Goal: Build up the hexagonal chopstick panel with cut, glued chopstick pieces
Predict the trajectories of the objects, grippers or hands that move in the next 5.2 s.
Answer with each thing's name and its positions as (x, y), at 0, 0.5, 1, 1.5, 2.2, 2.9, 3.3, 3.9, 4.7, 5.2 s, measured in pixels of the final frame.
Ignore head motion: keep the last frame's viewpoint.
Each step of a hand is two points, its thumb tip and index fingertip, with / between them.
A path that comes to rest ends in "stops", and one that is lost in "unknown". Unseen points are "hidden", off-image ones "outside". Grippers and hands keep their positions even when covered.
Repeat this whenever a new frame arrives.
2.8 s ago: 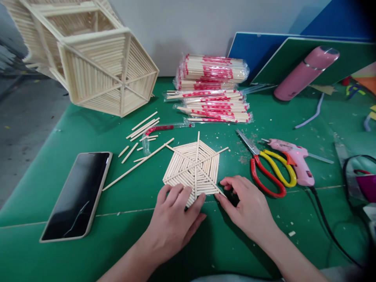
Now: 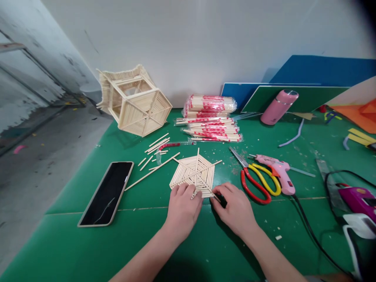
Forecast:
left hand: (200, 197)/(202, 195) (198, 198)/(200, 195) (197, 197)/(200, 195) (197, 196)/(200, 195) (188, 185)/(190, 180) (168, 162)/(165, 158) (202, 200)/(205, 193) (196, 199)/(204, 190) stops
right hand: (214, 198)/(213, 195) (213, 197)/(210, 195) (213, 196)/(210, 195) (213, 197)/(211, 195) (216, 196)/(217, 190) (223, 189)/(225, 197) (220, 194)/(218, 189) (213, 197)/(213, 192) (217, 195)/(214, 194) (217, 195)/(214, 197)

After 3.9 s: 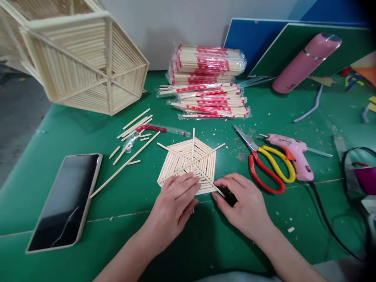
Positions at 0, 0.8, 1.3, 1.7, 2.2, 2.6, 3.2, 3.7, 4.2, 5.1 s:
hexagonal chopstick panel: (191, 164) (190, 164) (191, 164) (190, 165) (193, 172) (192, 167) stops
left hand: (194, 199)/(204, 187) (194, 199)/(204, 188) (194, 199)/(204, 188) (195, 199)/(203, 189) (183, 181)/(187, 170) (201, 161)/(200, 146) stops
right hand: (216, 194)/(215, 187) (221, 191)/(217, 190) (221, 191)/(217, 193) (223, 195)/(216, 193) (238, 189)/(240, 188) (223, 196)/(225, 184) (209, 196)/(209, 176) (207, 193)/(209, 173) (229, 181)/(228, 166) (223, 162)/(214, 142)

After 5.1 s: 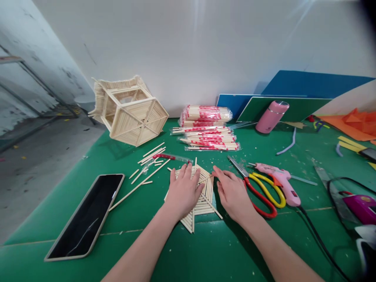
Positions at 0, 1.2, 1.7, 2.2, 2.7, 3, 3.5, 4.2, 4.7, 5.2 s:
long wooden chopstick: (140, 185) (140, 185) (140, 185) (140, 185) (140, 185) (140, 185) (140, 185) (152, 172) (174, 205) (171, 209)
left hand: (203, 184)/(200, 172) (195, 218)/(202, 212) (195, 217)/(203, 211) (195, 217)/(203, 207) (201, 211)/(203, 213) (201, 212)/(203, 212) (202, 214)/(204, 211) (155, 173)/(151, 180) (188, 205)/(189, 203) (197, 211)/(198, 207)
right hand: (220, 184)/(212, 167) (215, 210)/(217, 213) (215, 210)/(216, 212) (215, 211)/(217, 213) (217, 211)/(217, 213) (217, 211)/(217, 212) (218, 210)/(217, 209) (228, 196)/(225, 193) (226, 202)/(220, 186) (222, 199)/(217, 199)

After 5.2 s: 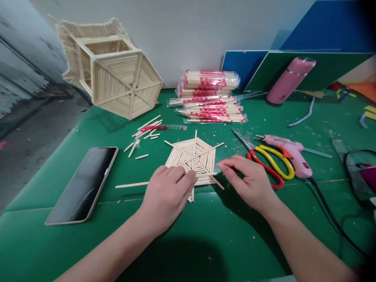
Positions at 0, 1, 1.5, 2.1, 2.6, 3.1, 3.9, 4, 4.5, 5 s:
long wooden chopstick: (166, 180) (149, 175) (157, 181) (159, 181) (173, 210) (174, 210) (173, 208) stops
pink hot glue gun: (292, 151) (292, 150) (284, 155) (270, 163) (258, 183) (251, 184) stops
left hand: (194, 181)/(195, 178) (169, 171)/(172, 165) (179, 178)/(183, 175) (180, 182)/(181, 184) (190, 208)/(192, 205) (189, 208)/(195, 202) (190, 206)/(197, 198) stops
right hand: (223, 169)/(217, 170) (294, 159)/(298, 156) unknown

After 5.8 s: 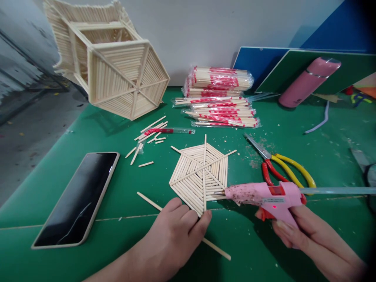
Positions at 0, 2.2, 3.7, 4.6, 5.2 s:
long wooden chopstick: (183, 226) (179, 227) (186, 228) (180, 217) (165, 207)
pink hot glue gun: (274, 198) hidden (266, 210) (326, 156) (323, 157)
left hand: (206, 222)/(210, 217) (205, 225)/(203, 225) (205, 225)/(210, 217) (197, 217)/(201, 211) (193, 206)/(202, 196)

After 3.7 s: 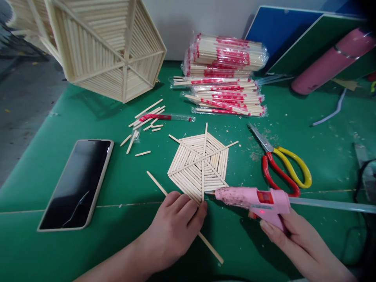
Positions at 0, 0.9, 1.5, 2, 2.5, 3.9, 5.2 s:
long wooden chopstick: (184, 216) (179, 211) (164, 200) (178, 200) (182, 199) (180, 192) (180, 193)
pink hot glue gun: (261, 204) (328, 153) stops
left hand: (202, 215)/(207, 207) (195, 210)/(199, 204) (191, 198)/(201, 189) (201, 201)/(203, 195) (197, 198)/(202, 193) (199, 196)/(202, 189) (200, 196)/(205, 192)
right hand: (262, 227)/(252, 209) (322, 160)/(321, 159) (281, 182)/(278, 171) (233, 197)/(226, 190) (236, 199)/(234, 199) (236, 196)/(230, 194) (235, 195)/(232, 195)

